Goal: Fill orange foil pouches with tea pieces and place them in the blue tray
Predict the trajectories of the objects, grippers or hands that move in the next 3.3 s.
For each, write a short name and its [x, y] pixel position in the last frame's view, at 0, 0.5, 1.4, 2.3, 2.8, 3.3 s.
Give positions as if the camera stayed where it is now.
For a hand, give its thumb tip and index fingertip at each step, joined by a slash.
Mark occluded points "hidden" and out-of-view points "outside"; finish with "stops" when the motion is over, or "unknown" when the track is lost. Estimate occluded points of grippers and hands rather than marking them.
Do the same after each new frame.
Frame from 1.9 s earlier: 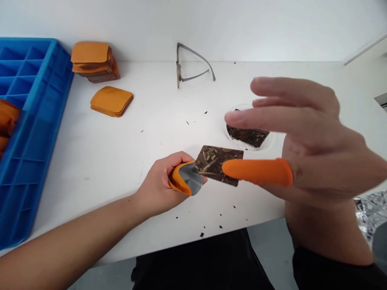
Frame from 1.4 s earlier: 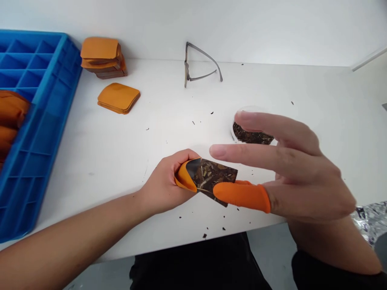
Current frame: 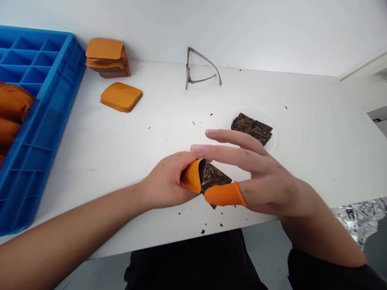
orange foil pouch: [192, 176] [192, 181] [192, 181] [192, 176] [195, 178] [198, 159]
dark pressed tea piece: [215, 182] [215, 190] [203, 185] [202, 183] hidden hidden
left hand: [202, 189]/[203, 179] [202, 193]/[215, 168] [205, 190]/[211, 168] [206, 187]/[211, 165] [194, 191]/[211, 171] [194, 160]/[204, 169]
right hand: [221, 185]/[219, 199] [230, 180]/[221, 207] [210, 186]/[202, 182] [211, 185]/[199, 178] [213, 171]/[197, 166] [212, 159]/[200, 151]

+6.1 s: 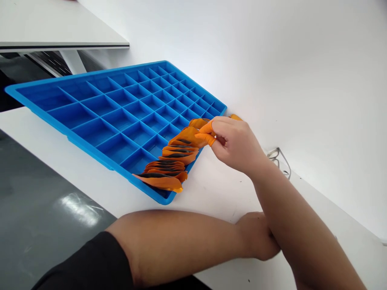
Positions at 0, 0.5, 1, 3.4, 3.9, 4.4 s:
right hand: [206, 134]/[212, 145] [194, 138]/[196, 130] [212, 140]/[210, 145] [200, 138]/[202, 139] [232, 121]/[235, 104] [226, 155]/[238, 136]

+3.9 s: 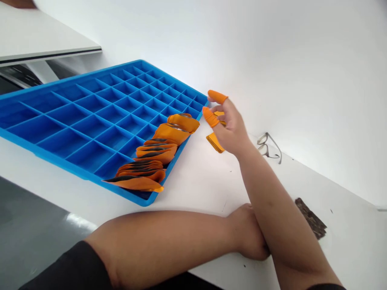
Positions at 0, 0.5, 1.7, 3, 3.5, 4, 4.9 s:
orange foil pouch: hidden [217, 137] [223, 130] [236, 117] [237, 114] [257, 111] [227, 126]
right hand: [206, 112]/[207, 94] [214, 148]/[225, 128] [216, 142]/[223, 128] [221, 128]/[233, 120] [226, 122]/[240, 104] [248, 113]/[256, 106] [220, 133]/[229, 125]

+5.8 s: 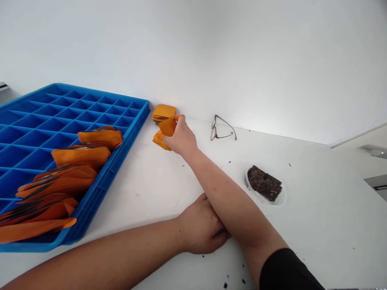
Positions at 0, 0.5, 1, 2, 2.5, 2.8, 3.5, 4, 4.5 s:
orange foil pouch: [168, 126] [168, 108] [224, 152] [222, 169] [223, 182] [223, 184] [221, 185] [217, 187] [218, 191]
left hand: [228, 231]/[242, 224] [229, 231]/[242, 232] [218, 189]/[213, 171] [210, 174]/[208, 183] [216, 186]/[212, 194] [219, 188]/[209, 196] [220, 191]/[207, 198] [223, 191]/[206, 198] [229, 198]/[210, 205]
right hand: [159, 133]/[172, 121] [153, 113]/[177, 91] [236, 147]/[222, 111] [239, 183]/[237, 171] [239, 185]/[242, 168] [240, 191]/[236, 192] [233, 190]/[232, 196] [231, 189]/[231, 193] [228, 193]/[227, 197]

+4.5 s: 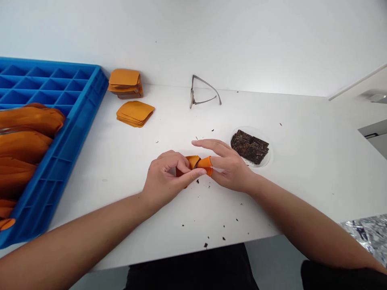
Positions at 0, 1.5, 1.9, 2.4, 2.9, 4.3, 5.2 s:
orange foil pouch: [191, 164] [193, 180] [192, 181] [192, 177] [191, 178] [196, 184] [188, 172]
left hand: [202, 170]/[181, 181] [206, 183]/[200, 181] [204, 184]/[199, 178] [209, 182]/[192, 178] [209, 182]/[192, 178] [205, 183]/[194, 179] [203, 175]/[192, 168]
right hand: [203, 165]/[202, 169] [213, 193]/[210, 196] [211, 193]/[208, 194] [234, 174]/[216, 174] [248, 143]/[243, 138] [257, 155]/[254, 158] [251, 148]/[243, 152]

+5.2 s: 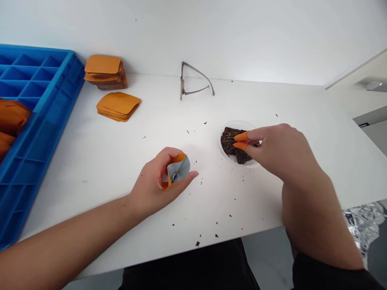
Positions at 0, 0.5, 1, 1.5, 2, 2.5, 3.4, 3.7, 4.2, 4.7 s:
dark pressed tea piece: [240, 144] [240, 144] [240, 144] [244, 150] [238, 144] [208, 161] [186, 168] [183, 167] [179, 170] [183, 173]
left hand: [193, 172]/[181, 165] [191, 170]/[180, 164] [192, 170]/[180, 164] [192, 169]/[179, 164] [192, 170]/[181, 166] [192, 173]/[181, 164] [182, 174]/[183, 162] [179, 176]/[182, 161] [191, 172]/[184, 161] [187, 175]/[185, 163]
right hand: [245, 142]/[237, 146] [245, 146]/[242, 147] [243, 149]/[240, 145] [242, 156]/[248, 157] [245, 144]/[239, 146] [240, 149]/[248, 174] [212, 170]/[215, 183] [201, 178]/[205, 191] [208, 172]/[200, 180] [200, 172]/[201, 176]

